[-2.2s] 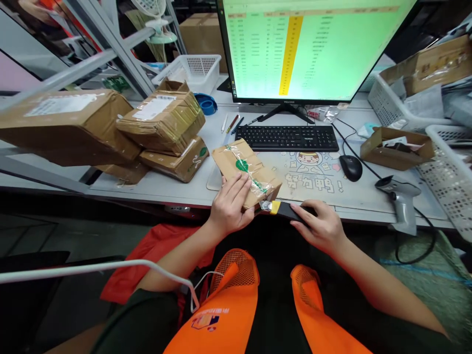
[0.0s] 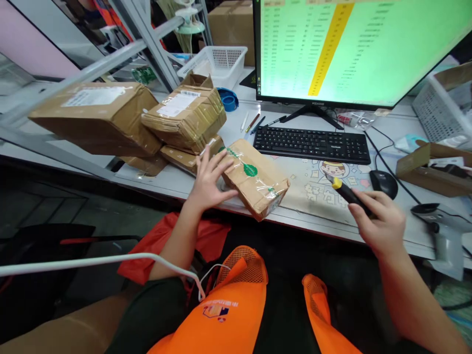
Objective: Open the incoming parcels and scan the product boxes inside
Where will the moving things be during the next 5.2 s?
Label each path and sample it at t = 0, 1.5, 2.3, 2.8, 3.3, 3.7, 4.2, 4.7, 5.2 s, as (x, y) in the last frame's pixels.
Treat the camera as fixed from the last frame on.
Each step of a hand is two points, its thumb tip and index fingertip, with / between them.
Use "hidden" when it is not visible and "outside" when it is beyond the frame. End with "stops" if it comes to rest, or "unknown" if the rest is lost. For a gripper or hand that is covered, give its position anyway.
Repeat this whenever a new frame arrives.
cardboard parcel with green logo tape: (252, 177) (281, 184) (280, 185) (285, 184) (283, 188) (280, 186) (279, 187) (279, 191) (278, 187)
black and yellow utility knife: (350, 195) (345, 188) (309, 187) (382, 192) (372, 213) (372, 213) (372, 213) (372, 213) (359, 201)
left hand: (243, 197)/(237, 168) (270, 174)/(286, 150) (272, 169)/(281, 158) (274, 167)/(282, 156) (279, 168)/(295, 155) (278, 161)/(288, 159) (272, 170)/(275, 160) (281, 167)/(279, 168) (278, 170)/(281, 150)
right hand: (352, 201)/(353, 186) (345, 194)/(349, 187) (316, 191)/(316, 175) (379, 198)/(383, 194) (289, 189)/(294, 163) (291, 189)/(292, 167) (287, 185)/(287, 172) (277, 189)/(296, 184) (356, 198)/(368, 183)

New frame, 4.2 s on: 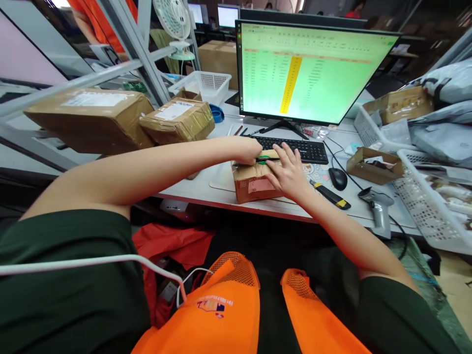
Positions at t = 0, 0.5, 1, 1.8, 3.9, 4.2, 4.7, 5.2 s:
cardboard parcel with green logo tape: (260, 176) (260, 178) (259, 176) (271, 174) hidden hidden hidden (255, 173)
black and yellow utility knife: (330, 196) (330, 196) (320, 186) (319, 185) hidden hidden hidden hidden
left hand: (253, 162)/(256, 156) (260, 158)/(259, 161) (258, 161)/(260, 148) (279, 164)/(273, 163) unknown
right hand: (265, 172)/(265, 164) (257, 174)/(272, 171) (317, 183)/(324, 172) (325, 192)/(316, 182) unknown

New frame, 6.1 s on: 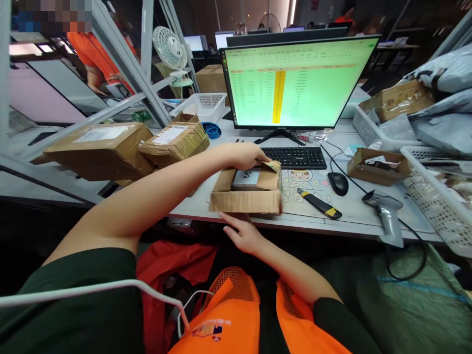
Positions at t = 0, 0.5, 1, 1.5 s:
black and yellow utility knife: (319, 204) (313, 199) (292, 193) (308, 188)
pale blue and pink Sbeauty product box: (246, 178) (246, 182) (246, 186) (245, 190)
left hand: (257, 167)/(268, 165) (269, 178)/(262, 174) (268, 174)/(258, 177) (270, 161)/(260, 168)
right hand: (229, 233)/(221, 225) (316, 203)/(317, 196) (296, 198)/(289, 187) (311, 188)/(309, 183)

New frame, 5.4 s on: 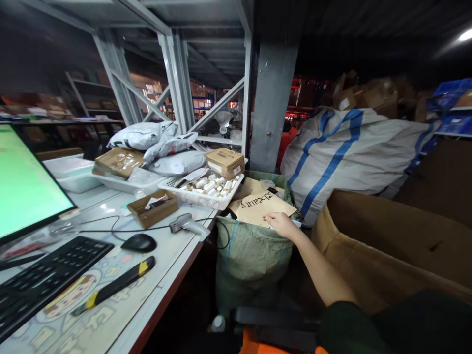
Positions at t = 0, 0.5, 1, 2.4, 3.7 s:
grey barcode scanner: (190, 226) (190, 226) (191, 226) hidden (178, 228)
right hand: (260, 210)/(261, 204) (189, 234)/(188, 234) (183, 240)/(191, 232) unknown

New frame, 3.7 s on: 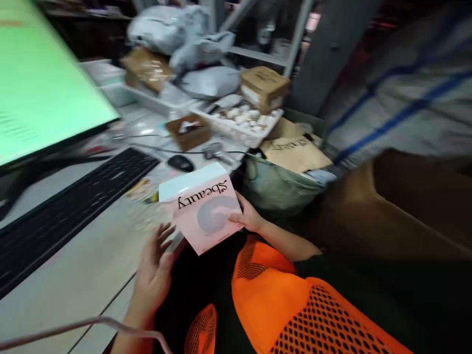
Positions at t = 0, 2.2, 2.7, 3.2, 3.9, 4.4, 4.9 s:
black and yellow utility knife: (153, 198) (153, 198) (153, 198) (153, 198) (154, 201) (77, 304) (65, 264)
grey barcode scanner: (217, 152) hidden (202, 180) (222, 156) stops

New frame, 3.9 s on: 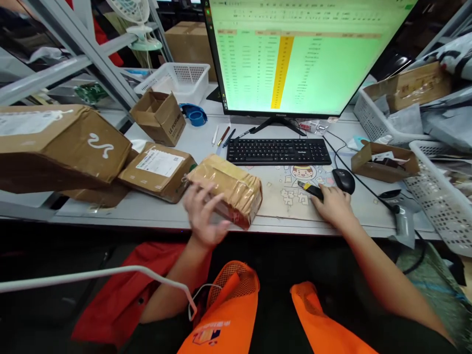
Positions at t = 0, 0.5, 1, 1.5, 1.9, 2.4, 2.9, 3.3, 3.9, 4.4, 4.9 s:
black and yellow utility knife: (313, 191) (285, 230) (286, 197) (327, 202) (284, 221) (272, 204) (296, 187) (254, 199) (241, 228) (288, 179) (301, 202)
cardboard parcel wrapped in yellowish tape: (225, 190) (228, 193) (228, 193) (218, 187) (229, 188) (223, 186) (232, 187) (233, 184) (249, 192) (253, 193) (258, 192)
left hand: (228, 211)/(221, 190) (233, 206)/(231, 202) (236, 216)/(236, 207) (206, 201)/(187, 184) (209, 186)/(212, 171) (238, 209)/(232, 198) (218, 184)/(213, 163) (229, 192)/(216, 171) (236, 198)/(224, 175) (240, 207)/(225, 179) (256, 180)/(253, 167)
right hand: (312, 190)/(316, 181) (283, 227)/(274, 213) (290, 196)/(283, 184) (324, 206)/(320, 194) (285, 217)/(276, 204) (279, 196)/(272, 186) (298, 182)/(292, 171) (261, 192)/(256, 178) (263, 210)/(255, 195) (306, 172)/(300, 163) (291, 189)/(289, 175)

